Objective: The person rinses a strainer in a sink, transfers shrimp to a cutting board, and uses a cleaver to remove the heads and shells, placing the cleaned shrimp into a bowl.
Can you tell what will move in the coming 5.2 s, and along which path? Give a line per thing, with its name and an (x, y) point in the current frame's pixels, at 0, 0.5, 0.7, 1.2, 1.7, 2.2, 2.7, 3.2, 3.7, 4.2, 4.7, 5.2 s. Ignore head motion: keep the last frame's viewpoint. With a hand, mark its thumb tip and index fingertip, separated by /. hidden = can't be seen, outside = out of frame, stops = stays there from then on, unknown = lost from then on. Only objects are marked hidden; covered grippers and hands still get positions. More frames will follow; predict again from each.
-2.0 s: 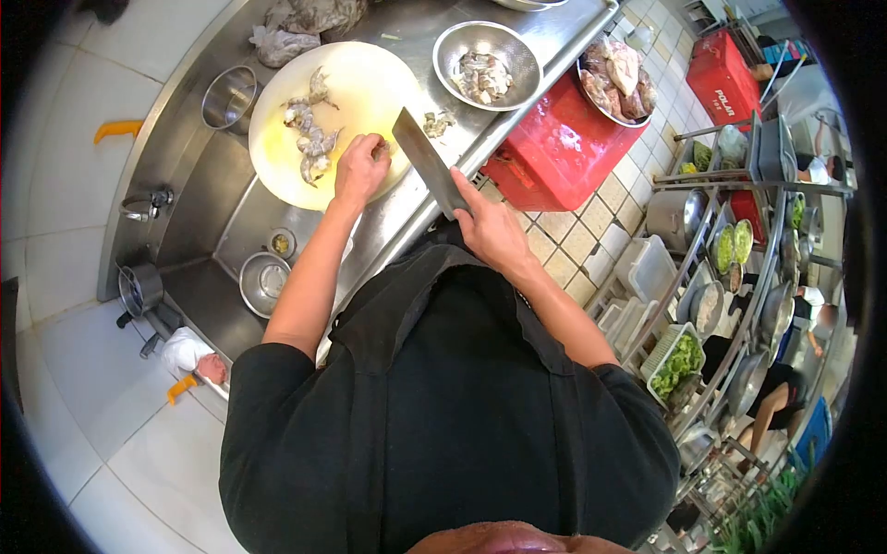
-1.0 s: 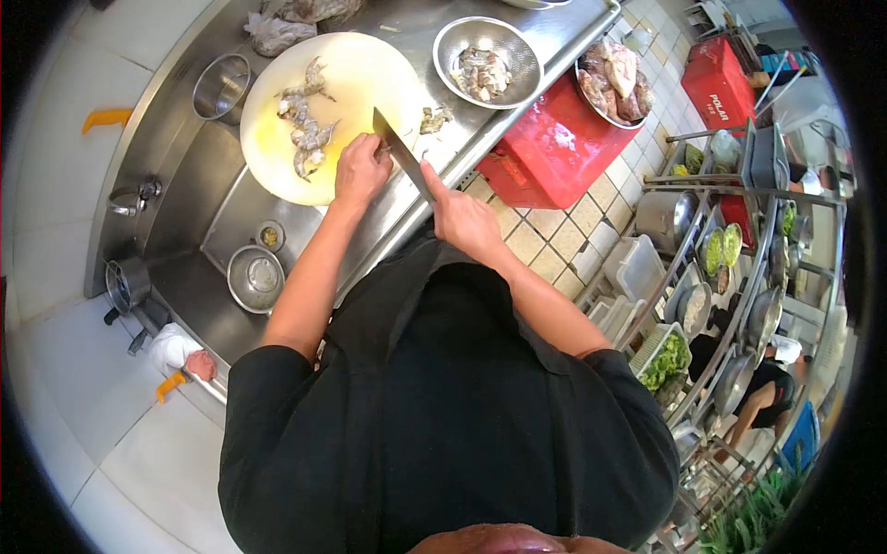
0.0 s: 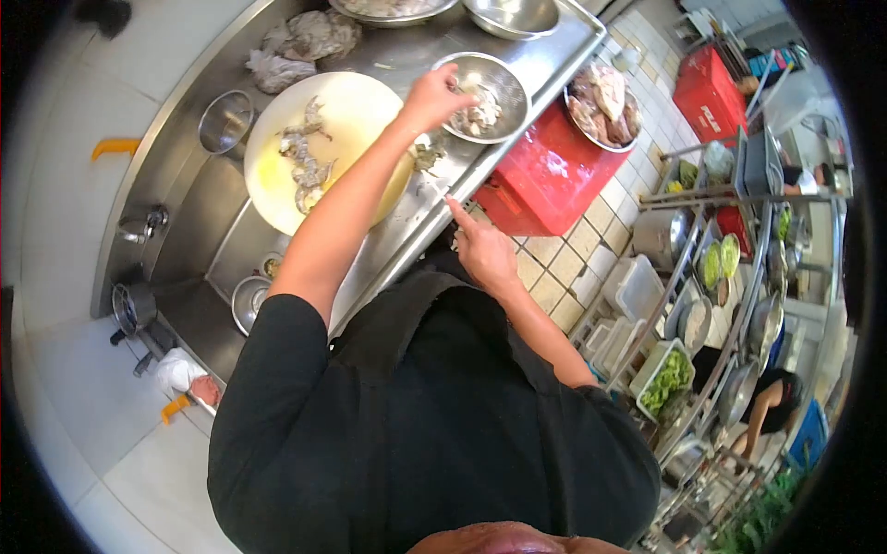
steel cleaver with wooden handle: (434, 187) (416, 199) (434, 188) (427, 180) (410, 172) (439, 164) (445, 174) (426, 181) (414, 174) (416, 188) (418, 204) (422, 201)
raw shrimp: hidden hidden (351, 126) (394, 170) (391, 169) (378, 162) (374, 159) (378, 159) (377, 159) (376, 160) stops
left hand: (474, 100)/(455, 68) (316, 129)/(308, 117) (354, 139)/(350, 122) (397, 176)/(393, 165) (397, 174)/(394, 163) (385, 169)/(385, 147) (366, 173)/(363, 160) (373, 171)/(370, 161) (372, 170)/(370, 161) (374, 170)/(369, 163) (372, 169)/(367, 164) (367, 172)/(365, 170)
right hand: (464, 233)/(452, 198) (443, 245)/(441, 206) (453, 233)/(459, 194) (455, 232)/(450, 187) (439, 222)/(431, 177) (461, 214)/(460, 173) (467, 220)/(469, 178) (446, 215)/(453, 182) (432, 209)/(438, 176) (435, 223)/(440, 188) (439, 241)/(441, 204) (450, 237)/(449, 199)

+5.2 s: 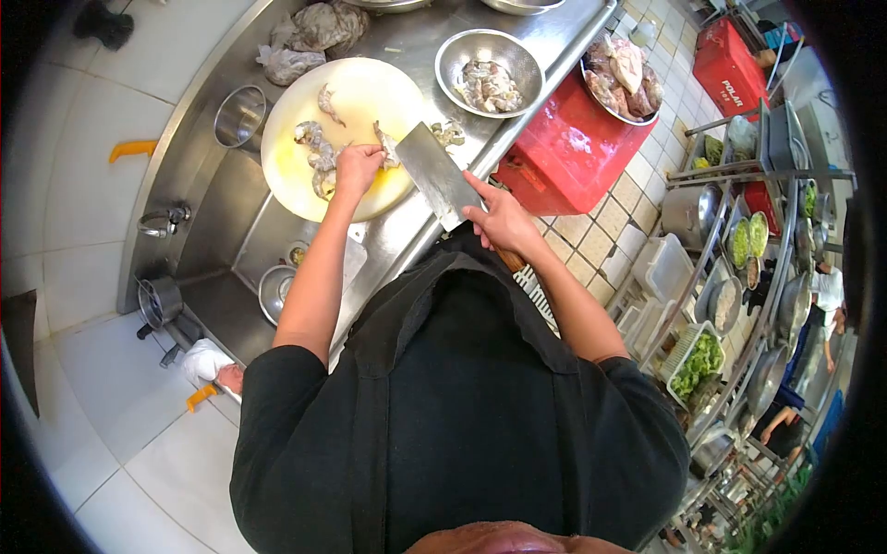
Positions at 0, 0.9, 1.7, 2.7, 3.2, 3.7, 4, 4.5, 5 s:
steel cleaver with wooden handle: (437, 177) (457, 173) (475, 148) (436, 158) (437, 168) (437, 181) (445, 182) (454, 164) (452, 166)
raw shrimp: (326, 104) (332, 112) (395, 124) (396, 129) (394, 134) (391, 137) (391, 140) (395, 142) (382, 144)
left hand: (383, 153)/(381, 151) (323, 102)/(333, 88) (396, 136)/(389, 135) (393, 144)/(393, 135) (392, 145)/(389, 139) (389, 146)/(386, 140) (385, 148)/(385, 147) (374, 145)/(383, 134) (367, 147)/(370, 139)
right hand: (468, 212)/(465, 174) (479, 216)/(485, 174) (491, 194)/(500, 154) (453, 195)/(461, 163) (454, 205)/(461, 172) (460, 217)/(462, 182) (471, 223)/(473, 188) (479, 205)/(482, 164) (475, 206)/(479, 169)

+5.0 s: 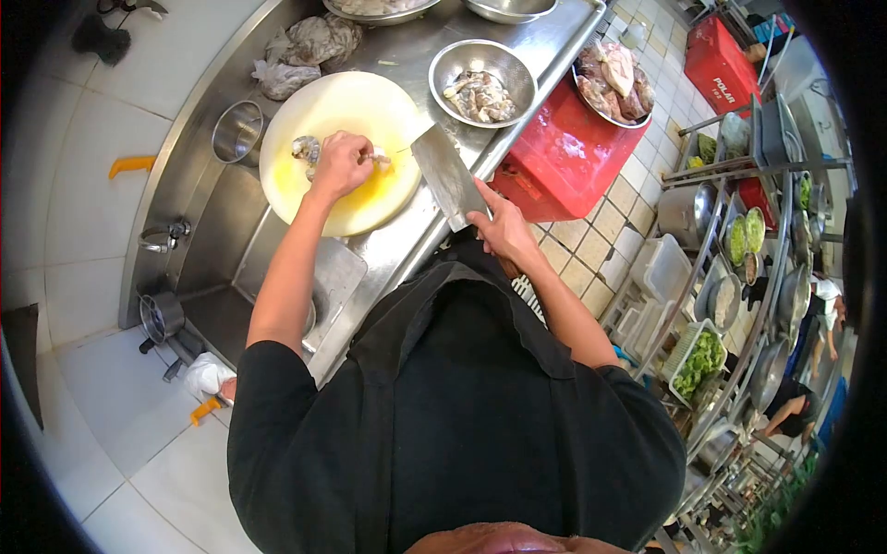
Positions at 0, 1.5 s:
steel cleaver with wooden handle: (448, 177) (399, 152)
left hand: (364, 161)/(367, 153) (396, 171)/(396, 166)
right hand: (472, 216)/(475, 179) (453, 203)/(431, 164)

